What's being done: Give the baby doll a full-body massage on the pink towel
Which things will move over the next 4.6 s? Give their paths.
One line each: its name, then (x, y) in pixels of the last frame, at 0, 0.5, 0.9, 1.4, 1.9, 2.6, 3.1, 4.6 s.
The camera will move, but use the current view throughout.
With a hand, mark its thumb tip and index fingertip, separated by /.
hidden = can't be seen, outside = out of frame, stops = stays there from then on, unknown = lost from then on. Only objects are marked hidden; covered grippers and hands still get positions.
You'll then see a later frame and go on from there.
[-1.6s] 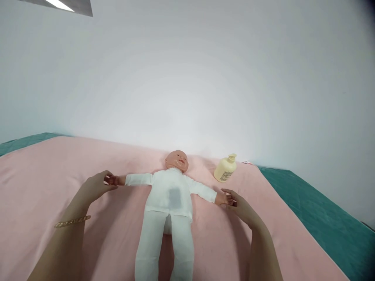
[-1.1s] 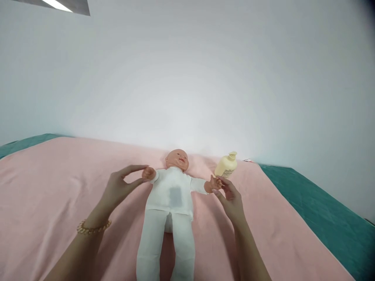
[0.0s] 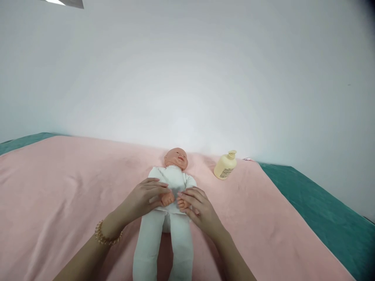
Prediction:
left hand: (164, 198)/(170, 193) (126, 174)/(125, 164) (113, 185)/(113, 181) (116, 183)/(116, 179) (140, 170)/(136, 160) (163, 198)/(175, 192) (165, 197)/(172, 194) unknown
right hand: (184, 207)/(179, 194) (218, 188)/(220, 176) (221, 196)/(222, 189) (221, 187)/(223, 186) (208, 188)/(213, 177) (180, 209)/(177, 198) (185, 205)/(182, 195) (224, 185)/(226, 182)

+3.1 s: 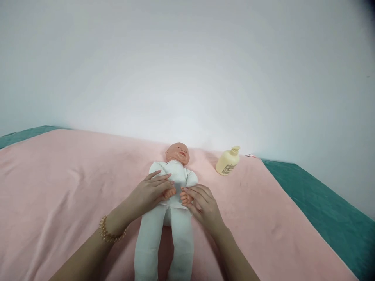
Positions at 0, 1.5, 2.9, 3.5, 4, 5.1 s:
right hand: (186, 200)/(183, 190) (226, 181)/(228, 178) (191, 199)/(186, 186) (227, 178)/(227, 179) (220, 182)/(223, 186) (189, 199)/(184, 188)

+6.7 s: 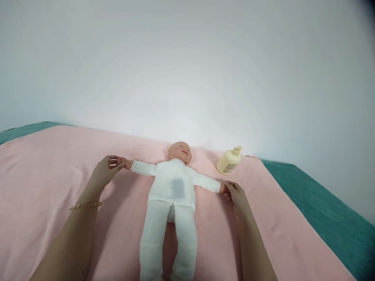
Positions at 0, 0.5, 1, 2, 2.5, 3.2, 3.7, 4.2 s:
left hand: (126, 162)/(120, 159) (127, 171)/(124, 170) (128, 160)/(125, 157) (161, 144)/(159, 150) unknown
right hand: (224, 182)/(225, 183) (223, 182)/(224, 184) (229, 176)/(230, 174) (207, 150)/(204, 149) unknown

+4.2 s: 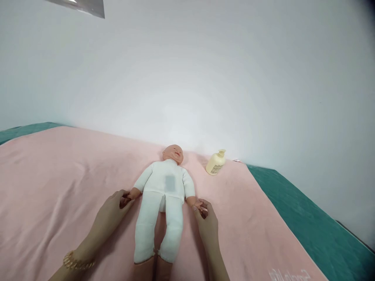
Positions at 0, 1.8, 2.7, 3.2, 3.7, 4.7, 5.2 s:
left hand: (132, 198)/(133, 199) (156, 149)/(154, 153) (130, 183)/(124, 178) (133, 199)/(130, 200) (124, 188)/(121, 188) (155, 147)/(152, 154) (149, 147)/(149, 153)
right hand: (196, 205)/(198, 201) (187, 153)/(185, 155) (200, 191)/(202, 184) (197, 208)/(194, 206) (207, 202)/(211, 193) (191, 156)/(189, 156) unknown

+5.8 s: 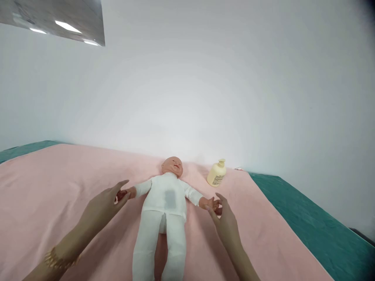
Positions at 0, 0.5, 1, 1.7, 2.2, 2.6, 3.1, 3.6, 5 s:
right hand: (209, 204)/(215, 195) (196, 224)/(198, 223) (209, 218)/(212, 208) (196, 163)/(196, 163) (192, 169)/(189, 170) (196, 164)/(195, 164) (206, 203)/(210, 193) (198, 224)/(199, 217) (215, 198)/(215, 195)

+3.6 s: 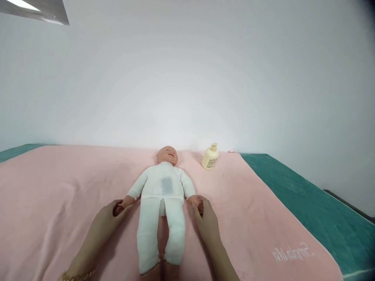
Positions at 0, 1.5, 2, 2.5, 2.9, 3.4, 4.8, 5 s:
right hand: (195, 203)/(196, 197) (209, 179)/(210, 177) (210, 177)/(208, 178) (212, 177)/(211, 175) (210, 177)/(211, 176) (212, 176)/(211, 179) (209, 177)/(210, 177) (208, 177)/(210, 177)

